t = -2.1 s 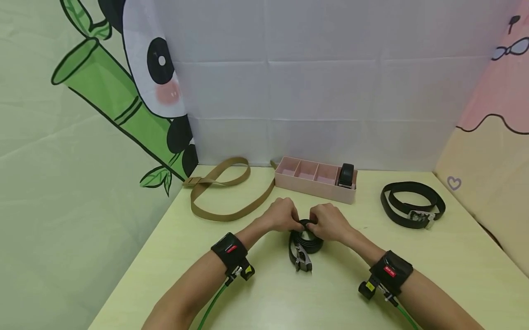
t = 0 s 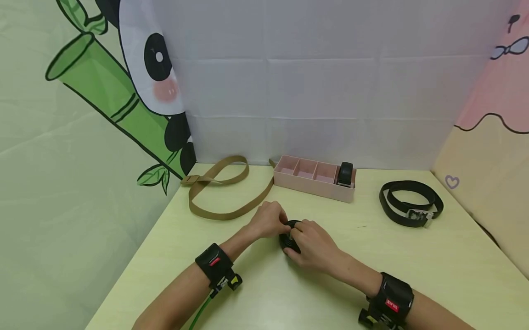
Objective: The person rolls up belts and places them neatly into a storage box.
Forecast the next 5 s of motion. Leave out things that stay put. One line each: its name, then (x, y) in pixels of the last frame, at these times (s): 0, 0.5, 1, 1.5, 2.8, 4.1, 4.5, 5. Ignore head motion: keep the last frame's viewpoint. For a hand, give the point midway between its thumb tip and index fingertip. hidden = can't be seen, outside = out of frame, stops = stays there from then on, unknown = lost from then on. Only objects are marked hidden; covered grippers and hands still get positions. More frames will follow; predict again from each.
black belt with dark metal buckle: (290, 237) (290, 238) (293, 239) (321, 200) (326, 163) (324, 177) stops
left hand: (281, 228) (281, 229) (284, 229) (297, 202) (315, 164) (315, 174) (365, 206) (397, 225)
right hand: (282, 245) (288, 249) (293, 251) (312, 201) (319, 163) (324, 185) (387, 197) (414, 207)

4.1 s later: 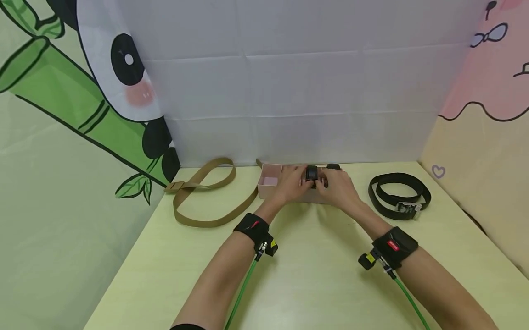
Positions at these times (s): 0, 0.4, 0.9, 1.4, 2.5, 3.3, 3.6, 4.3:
black belt with shiny silver buckle: (399, 196) (399, 196) (398, 195) (393, 217) (304, 233) (304, 233) (303, 233) (308, 235)
left hand: (303, 172) (355, 201) (387, 217) (360, 235) (231, 248) (309, 249) (313, 250) (304, 249)
right hand: (312, 182) (376, 189) (403, 197) (396, 220) (346, 253) (324, 253) (320, 250) (331, 258)

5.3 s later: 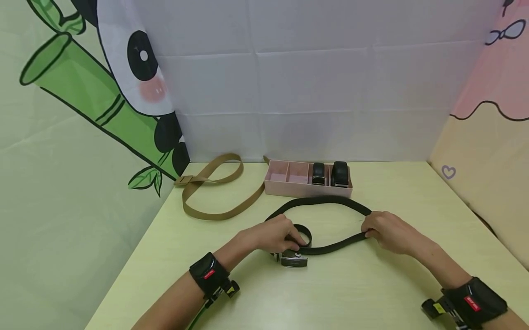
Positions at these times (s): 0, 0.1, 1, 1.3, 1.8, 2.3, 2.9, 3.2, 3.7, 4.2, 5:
black belt with shiny silver buckle: (314, 233) (315, 232) (313, 232) (301, 236) (303, 239) (303, 235) (316, 241) (320, 238) (321, 237) (323, 239) (319, 248)
left hand: (294, 247) (294, 247) (281, 240) (274, 241) (273, 241) (274, 241) (271, 247) (274, 248) (275, 253) (276, 253) (289, 260)
right hand: (357, 235) (355, 236) (314, 262) (365, 247) (382, 211) (280, 266) (348, 256) (362, 249) (360, 244) (370, 213) (316, 205)

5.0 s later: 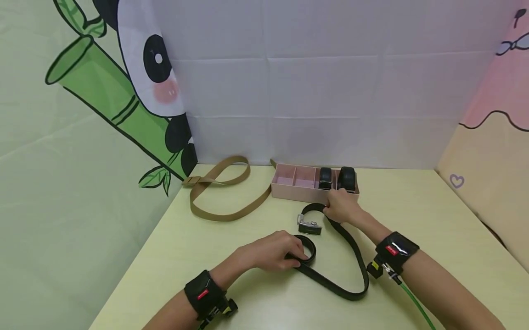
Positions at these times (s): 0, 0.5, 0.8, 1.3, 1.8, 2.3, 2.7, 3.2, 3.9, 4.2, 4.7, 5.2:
black belt with shiny silver buckle: (326, 252) (316, 246) (315, 243) (313, 240) (300, 238) (301, 238) (301, 237) (299, 238) (303, 238) (300, 237) (301, 239) (306, 249)
left hand: (295, 263) (296, 263) (297, 260) (298, 260) (302, 261) (302, 262) (303, 261) (307, 259) (283, 253) (273, 271) (318, 286) (300, 235)
right hand: (323, 209) (300, 213) (331, 225) (343, 240) (306, 218) (314, 222) (325, 240) (309, 233) (312, 232) (314, 228) (307, 224) (306, 225)

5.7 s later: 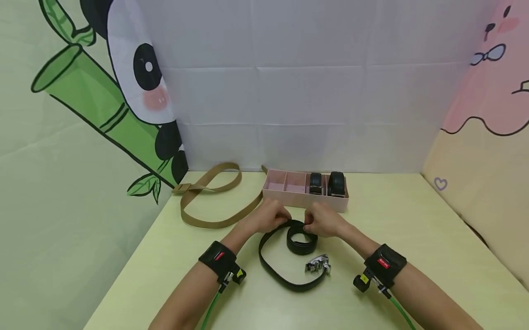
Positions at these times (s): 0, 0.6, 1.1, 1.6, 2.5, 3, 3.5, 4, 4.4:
left hand: (281, 220) (287, 223) (290, 224) (289, 225) (285, 228) (284, 230) stops
right hand: (298, 228) (294, 225) (293, 225) (299, 231) (319, 234) (307, 222) (330, 238) (297, 222) (314, 250)

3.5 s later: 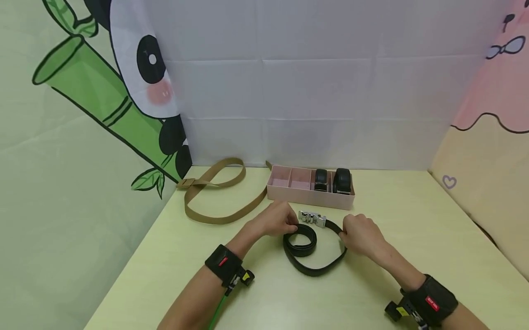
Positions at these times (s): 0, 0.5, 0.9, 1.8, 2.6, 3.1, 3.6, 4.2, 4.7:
left hand: (289, 228) (288, 231) (288, 231) (288, 235) (281, 225) (270, 234) (279, 245) (295, 226) (291, 228)
right hand: (335, 236) (302, 219) (320, 249) (304, 230) (300, 237) (301, 231) (300, 228) (300, 228) (297, 241)

